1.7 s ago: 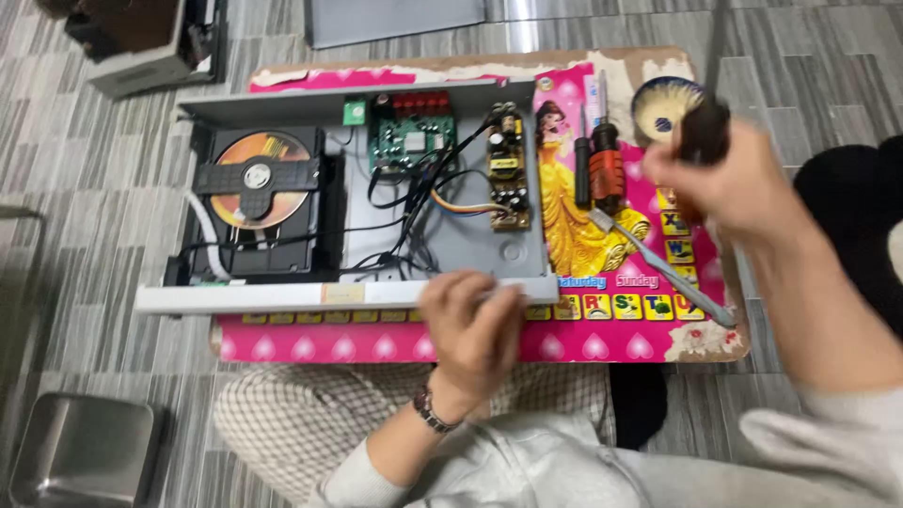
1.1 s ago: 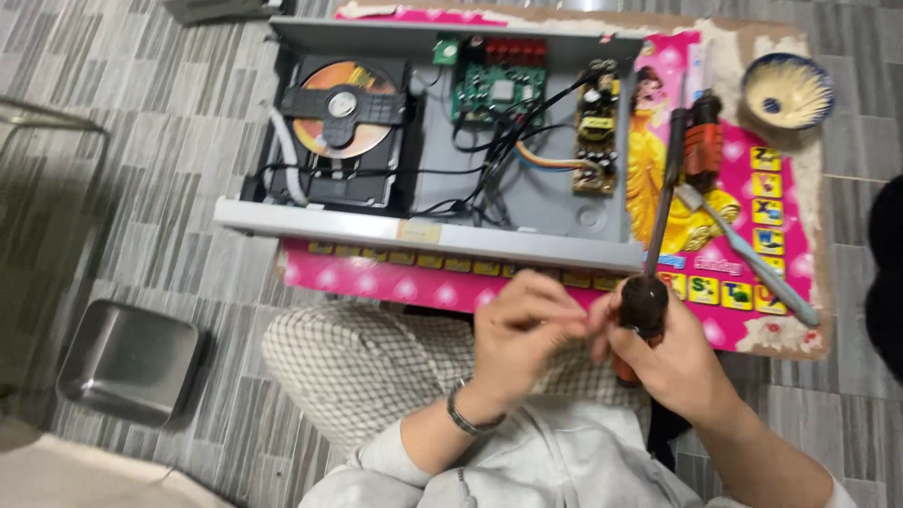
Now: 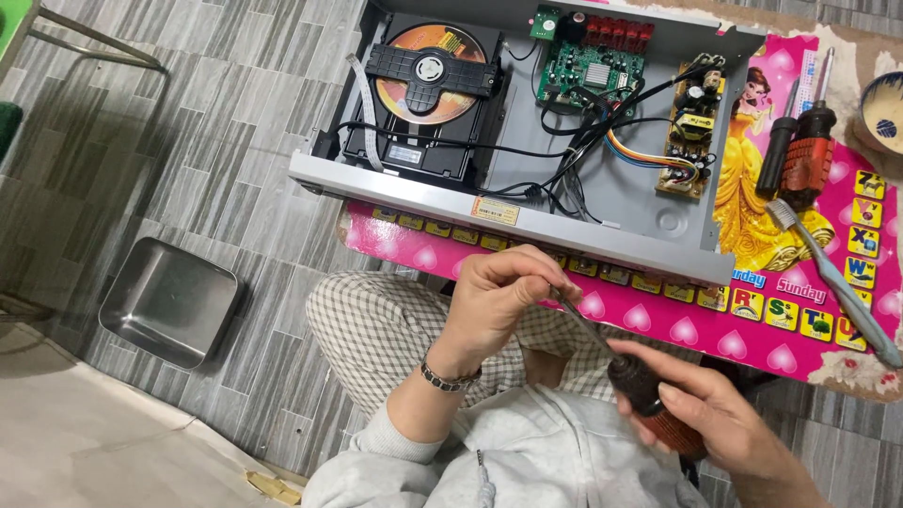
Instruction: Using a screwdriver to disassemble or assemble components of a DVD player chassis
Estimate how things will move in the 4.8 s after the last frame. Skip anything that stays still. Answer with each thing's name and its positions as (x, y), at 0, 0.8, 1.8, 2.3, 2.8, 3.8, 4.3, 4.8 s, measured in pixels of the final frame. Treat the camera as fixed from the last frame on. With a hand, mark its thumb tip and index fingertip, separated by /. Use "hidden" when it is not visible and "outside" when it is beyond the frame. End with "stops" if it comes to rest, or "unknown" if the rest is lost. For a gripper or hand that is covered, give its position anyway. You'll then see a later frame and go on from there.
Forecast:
open DVD player chassis: (531, 135) (531, 135) (550, 131) (559, 117) (596, 101) (624, 161) (623, 121) (666, 162)
long screwdriver with orange and black handle: (631, 375) (582, 346) (280, 198) (290, 221) (374, 282) (293, 301) (285, 322) (287, 303)
left hand: (550, 288)/(555, 286) (564, 324)/(570, 275) (297, 200)/(286, 178) (313, 219)/(294, 193) (393, 293)/(380, 260) (307, 308)/(304, 279) (310, 337)/(303, 303) (316, 318)/(297, 287)
right hand: (662, 397)/(614, 348) (587, 385)/(587, 308) (531, 245)/(534, 193) (587, 227)/(594, 190) (687, 218)/(677, 178) (666, 286)/(665, 247) (730, 260)/(724, 226) outside

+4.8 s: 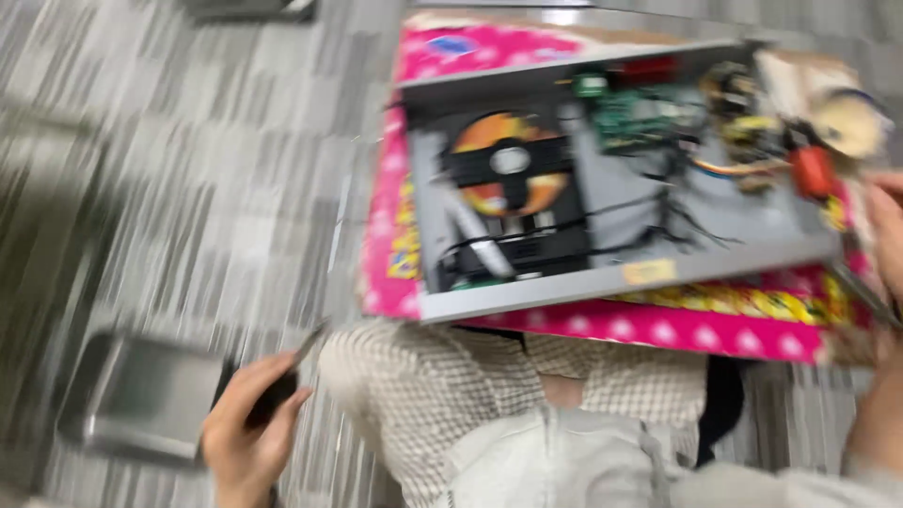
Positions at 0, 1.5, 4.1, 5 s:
open DVD player chassis: (610, 181) (560, 185) (587, 201) (573, 189)
long screwdriver with orange and black handle: (278, 384) (475, 281) (513, 270) (324, 353)
left hand: (311, 393)/(288, 364) (544, 291)/(570, 257) (169, 352)/(149, 336) (318, 390)/(298, 353)
right hand: (871, 195)/(866, 182) (795, 89)/(797, 95) (808, 258)/(782, 246) (630, 323)/(618, 294)

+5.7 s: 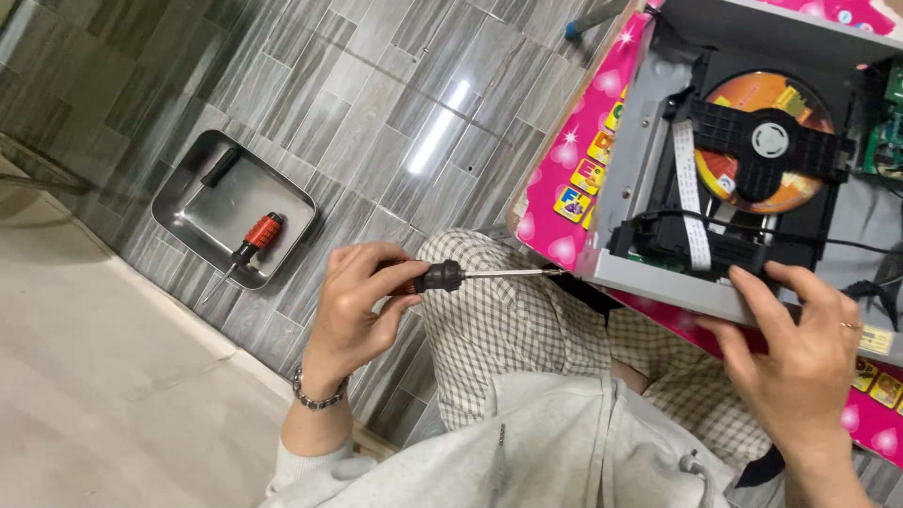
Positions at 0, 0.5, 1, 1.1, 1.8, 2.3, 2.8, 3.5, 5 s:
open DVD player chassis: (776, 183) (741, 175) (735, 183) (736, 185) (729, 187) (725, 175) (734, 179) (728, 181) (726, 180)
long screwdriver with orange and black handle: (444, 277) (463, 276) (479, 272) (480, 272) (482, 265) (477, 245) (481, 267) stops
left hand: (428, 298)/(428, 269) (421, 261)/(424, 236) (415, 239)/(420, 217) (417, 238)/(422, 219) (420, 221)/(431, 205) (428, 221)/(436, 192) (422, 255)/(428, 207) (415, 261)/(422, 217) (421, 248)/(420, 223)
right hand: (712, 319)/(739, 274) (715, 324)/(733, 286) (718, 333)/(736, 296) (720, 338)/(733, 297) (708, 340)/(730, 295) (606, 290)/(620, 257) (622, 307)/(635, 280) stops

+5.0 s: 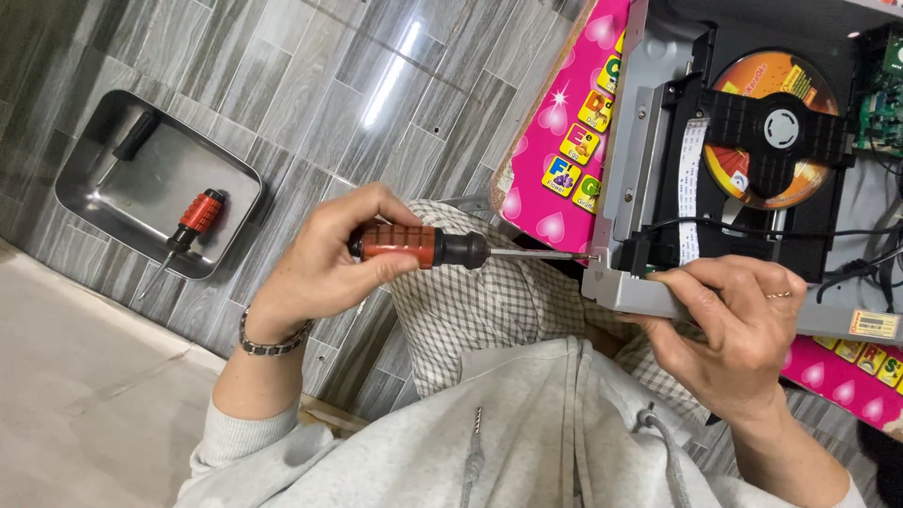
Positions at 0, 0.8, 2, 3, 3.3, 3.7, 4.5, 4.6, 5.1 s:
open DVD player chassis: (769, 169) (774, 166) (763, 168) (758, 169) (760, 170) (753, 169) (743, 169) stops
left hand: (421, 267)/(415, 233) (410, 245)/(419, 219) (401, 247)/(393, 206) (392, 233)/(389, 207) (385, 272)/(379, 229) (376, 232)/(382, 202) (390, 251)/(369, 204) (392, 252)/(373, 209) (386, 253)/(374, 217)
right hand: (635, 299)/(656, 281) (639, 300)/(650, 273) (631, 304)/(639, 278) (626, 301)/(633, 284) (626, 300)/(633, 282) stops

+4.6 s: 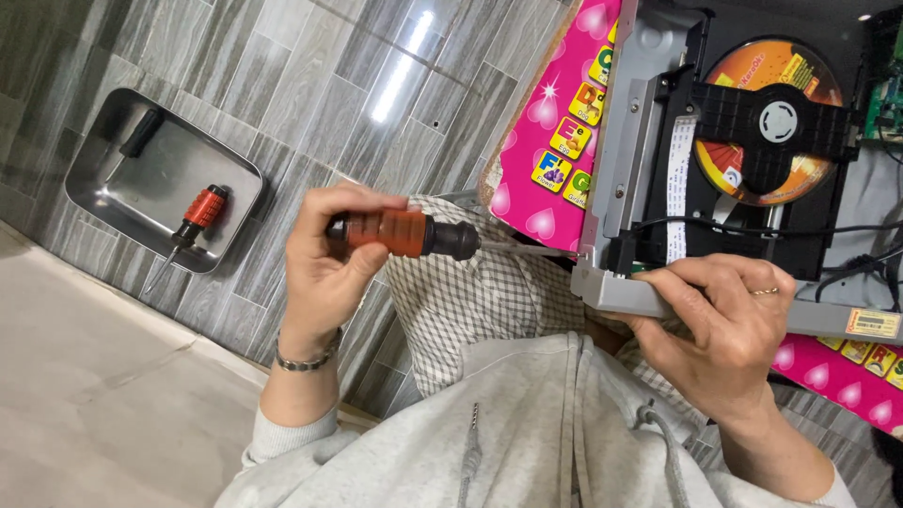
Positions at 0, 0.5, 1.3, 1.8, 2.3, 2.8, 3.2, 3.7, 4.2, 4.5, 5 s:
open DVD player chassis: (762, 169) (757, 167) (745, 167) (743, 170) (744, 174) stops
long screwdriver with orange and black handle: (454, 240) (456, 238) (451, 251) (454, 250) (454, 240) (455, 236) (453, 245) (452, 261) (455, 248) (452, 251) (438, 245)
left hand: (391, 250)/(373, 205) (385, 251)/(374, 213) (407, 260)/(399, 242) (412, 299)/(415, 227) (417, 261)/(386, 201) (421, 261)/(398, 213) (439, 269)/(397, 251) (436, 328)/(420, 248) (425, 269)/(419, 234) (425, 278)/(423, 254) (419, 273)/(427, 245)
right hand: (631, 302)/(641, 278) (636, 299)/(645, 278) (628, 298)/(642, 274) (628, 297)/(621, 278) (628, 295)/(615, 281) (622, 295)/(614, 279) (625, 293)/(614, 280) (622, 290)/(613, 277) (624, 291)/(612, 275) (624, 285)/(611, 271) (614, 285)/(610, 273)

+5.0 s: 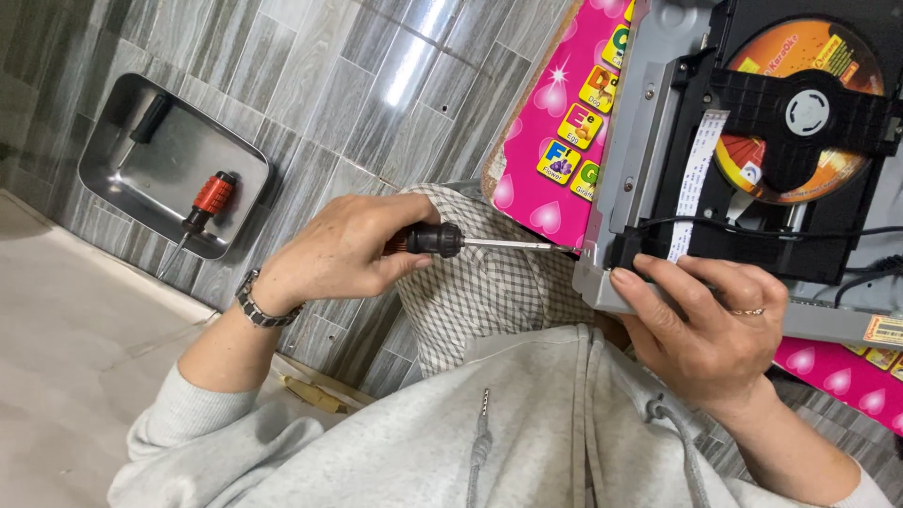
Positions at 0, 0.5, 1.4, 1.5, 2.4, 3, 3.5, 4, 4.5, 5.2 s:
open DVD player chassis: (769, 167) (789, 152) (807, 161) (806, 157) (848, 42) (848, 36) (853, 24) (866, 26) stops
long screwdriver with orange and black handle: (437, 240) (450, 281) outside outside outside outside outside (660, 246) (638, 410) (631, 310)
left hand: (419, 269)/(425, 240) (443, 312)/(448, 281) outside outside outside outside (679, 14)/(683, 13) (722, 287)/(714, 267) (678, 455)/(674, 442) (663, 315)/(639, 323)
right hand: (624, 284)/(618, 271) (637, 346)/(687, 278) outside outside outside outside outside outside (678, 447)/(698, 446) (719, 382)/(742, 368)

